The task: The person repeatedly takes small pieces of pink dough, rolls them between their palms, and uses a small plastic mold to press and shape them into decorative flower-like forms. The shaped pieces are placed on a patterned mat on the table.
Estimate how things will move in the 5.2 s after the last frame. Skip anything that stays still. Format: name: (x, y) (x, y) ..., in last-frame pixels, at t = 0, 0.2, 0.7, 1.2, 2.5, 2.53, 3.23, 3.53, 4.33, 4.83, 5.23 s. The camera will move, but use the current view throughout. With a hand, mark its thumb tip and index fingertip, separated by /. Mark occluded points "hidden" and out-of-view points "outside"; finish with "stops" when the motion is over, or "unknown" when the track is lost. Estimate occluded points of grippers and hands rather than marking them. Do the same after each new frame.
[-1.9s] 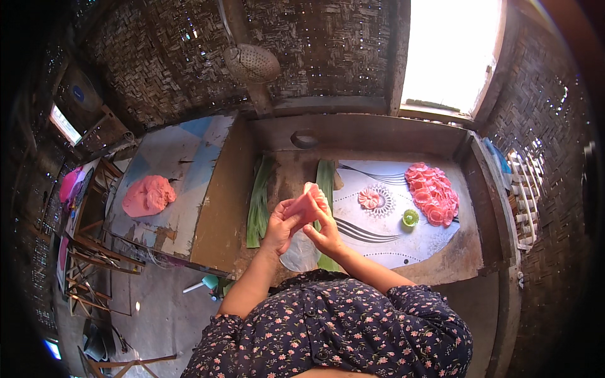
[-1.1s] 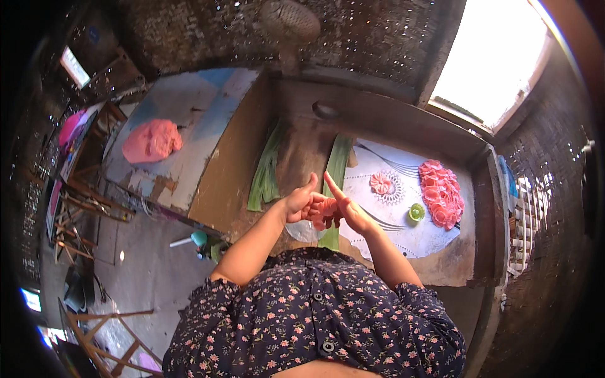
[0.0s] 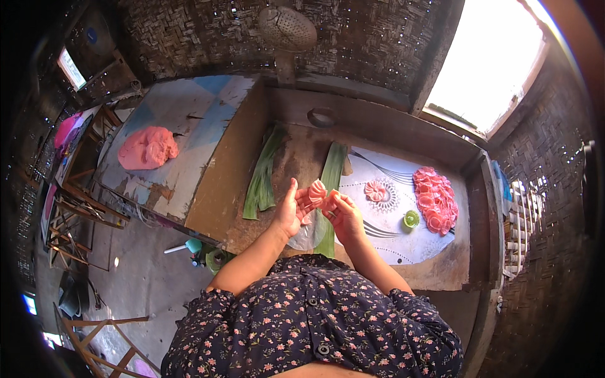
pink ridged dough flower: (319, 194) (321, 199) (321, 201) (323, 208) (308, 204) (308, 204) (335, 192) (391, 195) (376, 167) (314, 180) (298, 203)
pink ridged dough flower: (375, 191) (375, 191) (375, 191) (375, 191) (375, 191) (375, 191) (375, 191) (375, 191) (361, 182) (287, 213) (285, 215)
left hand: (291, 178)/(315, 187) (310, 187)/(318, 190) (320, 204)/(318, 196) (320, 208)/(319, 197) (293, 191)/(307, 195) (290, 189)/(307, 195) (286, 184)/(305, 189) (285, 188)/(299, 195) (290, 187)/(306, 190) (277, 177)/(303, 165) (271, 173)/(296, 161)
right hand: (336, 197)/(332, 194) (336, 198)/(333, 195) (330, 201)/(332, 192) (326, 208)/(330, 180) (328, 219)/(326, 191) (328, 222)/(323, 194) (342, 211)/(331, 192) (387, 196)/(396, 181) (358, 179)/(373, 162) (304, 218)/(304, 189) (314, 220)/(290, 207)

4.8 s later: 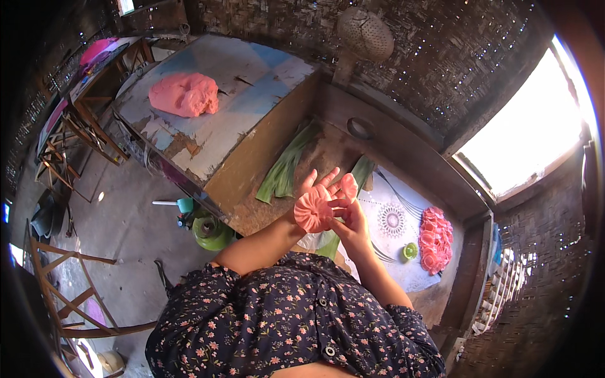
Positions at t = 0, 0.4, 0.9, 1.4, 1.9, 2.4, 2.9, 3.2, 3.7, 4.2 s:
pink ridged dough flower: (348, 186) (327, 204) (323, 209) (320, 213) (320, 211) (317, 210) (331, 214) (432, 212) (456, 265) (444, 210)
pink ridged dough flower: (313, 210) (311, 212) (309, 213) (309, 214) (310, 212) (313, 211) (348, 220) (443, 216) (456, 265) (446, 209)
left hand: (314, 171)/(344, 169) (310, 165)/(335, 162) (307, 167)/(330, 152) (302, 164)/(320, 147) (296, 161)/(314, 144) (294, 161)/(313, 147) (324, 225)/(346, 201) (291, 195)/(302, 163) (269, 190)/(274, 166) (263, 201)/(264, 180)
right hand: (326, 220)/(335, 191) (338, 225)/(322, 205) (336, 232)/(314, 212) (337, 231)/(318, 212) (335, 234)/(315, 214) (335, 210)/(326, 194) (330, 210)/(346, 185) (430, 215)/(442, 202) (462, 265)/(472, 264) (449, 209)/(458, 210)

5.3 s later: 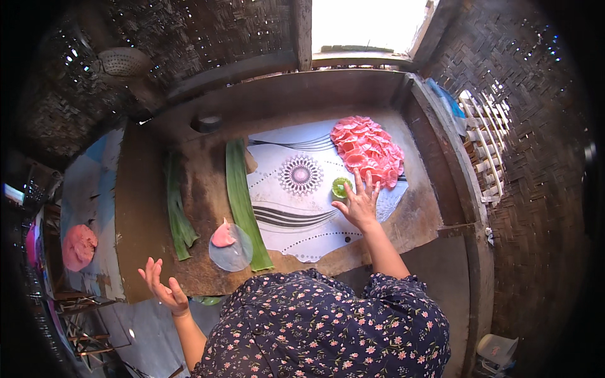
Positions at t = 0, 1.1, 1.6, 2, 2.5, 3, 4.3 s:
left hand: (170, 280)/(156, 264) (163, 289)/(149, 276) (164, 287)/(151, 274) (142, 220)/(165, 187) (136, 235)/(141, 190) (52, 268)/(42, 257) (56, 237)/(56, 207)
right hand: (334, 204)/(346, 185) (333, 202)/(344, 178) (344, 196)/(348, 187) (220, 287)/(183, 258) (123, 234)/(110, 182) (94, 286)/(84, 260) (109, 234)/(106, 217)

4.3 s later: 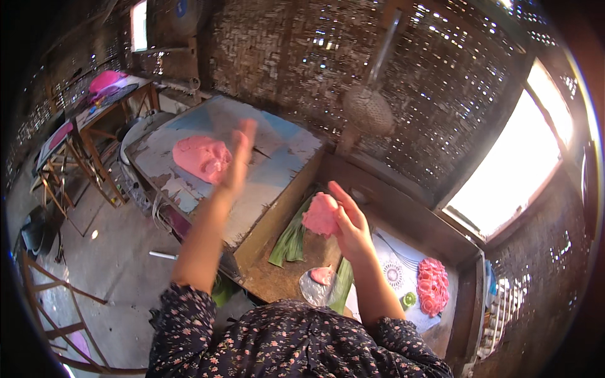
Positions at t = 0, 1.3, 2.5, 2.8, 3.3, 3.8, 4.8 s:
small pink dough piece: (321, 275) (321, 275) (321, 275) (316, 273) (327, 275) (338, 270) (363, 258)
rough pink dough chunk: (321, 215) (320, 239) (299, 225) (291, 246) (301, 289) (291, 275) (271, 246)
left hand: (241, 135)/(254, 120) (292, 184)/(301, 206) (313, 218)/(307, 216) (285, 220)/(291, 233) (300, 261)/(311, 285) (315, 245)/(329, 254) (299, 246)/(286, 238)
right hand: (334, 209)/(326, 194) (319, 276)/(337, 241) (345, 221)/(318, 229) (319, 279)/(320, 268) (327, 275)/(337, 272) (320, 260)/(323, 245) (369, 251)/(359, 249)

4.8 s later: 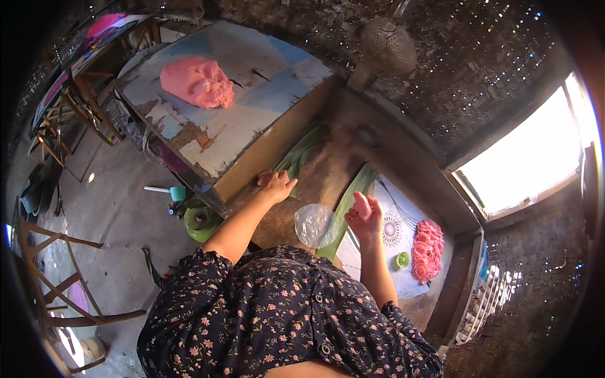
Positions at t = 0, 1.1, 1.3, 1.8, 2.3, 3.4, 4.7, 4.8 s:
small pink dough piece: (362, 205) (361, 209) (361, 212) (344, 218) (366, 210) (387, 220) (350, 242) (352, 238)
left hand: (295, 182)/(282, 172) (303, 172)/(324, 128) (332, 160)/(354, 123) (294, 134)/(321, 105) (305, 139)/(335, 110) (362, 175)/(379, 135) (366, 214)/(394, 174) (321, 212)/(356, 157)
right hand: (370, 199)/(359, 195) (307, 205)/(338, 131) (340, 182)/(381, 114) (324, 253)/(343, 144) (327, 230)/(360, 134) (352, 216)/(388, 132) (365, 231)/(375, 162) (377, 213)/(374, 155)

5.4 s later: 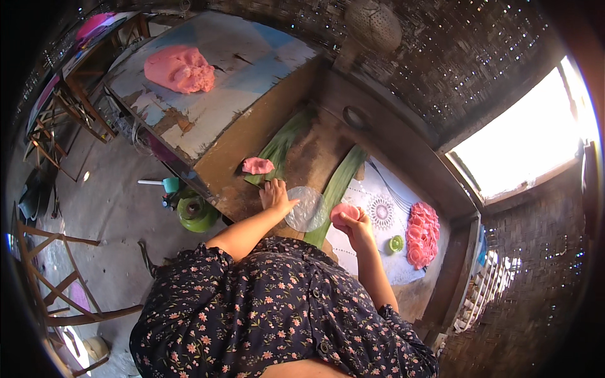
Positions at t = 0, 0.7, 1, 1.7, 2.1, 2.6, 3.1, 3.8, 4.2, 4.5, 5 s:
small pink dough piece: (344, 214) (331, 203) (343, 204) (318, 225) (324, 207) (338, 171) (326, 208) (345, 160) (362, 196) (370, 209) (333, 181)
clear round plastic sheet: (304, 209) (319, 208) (341, 194) (311, 213) (315, 196) (330, 166) (315, 214) (347, 171) (348, 204) (314, 204) (304, 209)
left hand: (296, 199)/(283, 186) (319, 194)/(318, 191) (306, 191)/(308, 181) (301, 254)/(305, 254) (286, 253)/(296, 255) (289, 254)/(300, 254) (289, 253)/(301, 255) (295, 251)/(296, 253) (330, 210)/(322, 190) (317, 196)/(321, 157) (334, 169)/(330, 145)
right hand: (342, 212)/(343, 207) (327, 211)/(331, 196) (343, 198)/(346, 191) (315, 226)/(327, 213) (320, 208)/(336, 194) (336, 168)/(350, 160) (320, 209)/(334, 196) (346, 151)/(359, 146) (377, 181)/(372, 187) (382, 206)/(379, 205) (351, 207)/(357, 214)

